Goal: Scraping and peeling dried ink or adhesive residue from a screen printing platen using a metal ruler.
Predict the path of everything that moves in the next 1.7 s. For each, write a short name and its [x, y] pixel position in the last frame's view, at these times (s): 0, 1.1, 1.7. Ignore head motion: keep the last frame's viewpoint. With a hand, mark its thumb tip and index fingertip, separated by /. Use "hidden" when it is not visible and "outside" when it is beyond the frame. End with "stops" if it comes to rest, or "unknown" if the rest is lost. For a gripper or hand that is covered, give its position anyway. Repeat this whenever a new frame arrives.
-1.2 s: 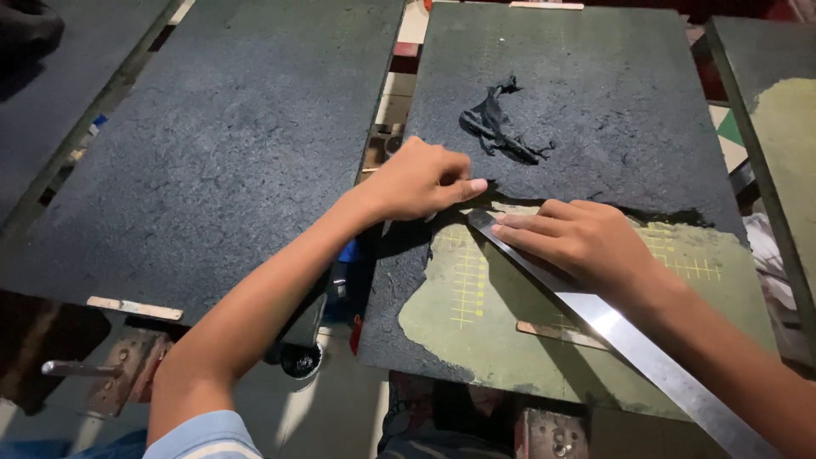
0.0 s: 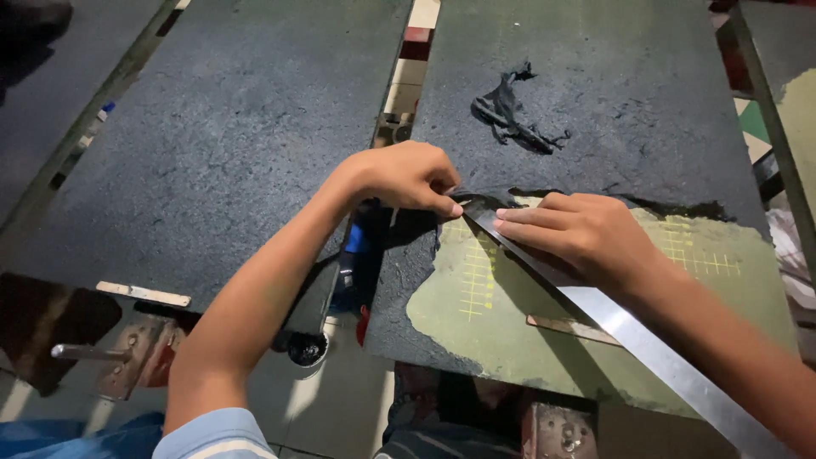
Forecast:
long metal ruler: [627, 331] [622, 207] [594, 146]
left hand: [460, 212]/[428, 204] [459, 193]/[428, 205] [456, 194]/[426, 205]
right hand: [517, 234]/[503, 235] [511, 216]/[483, 212] [494, 205]/[483, 206]

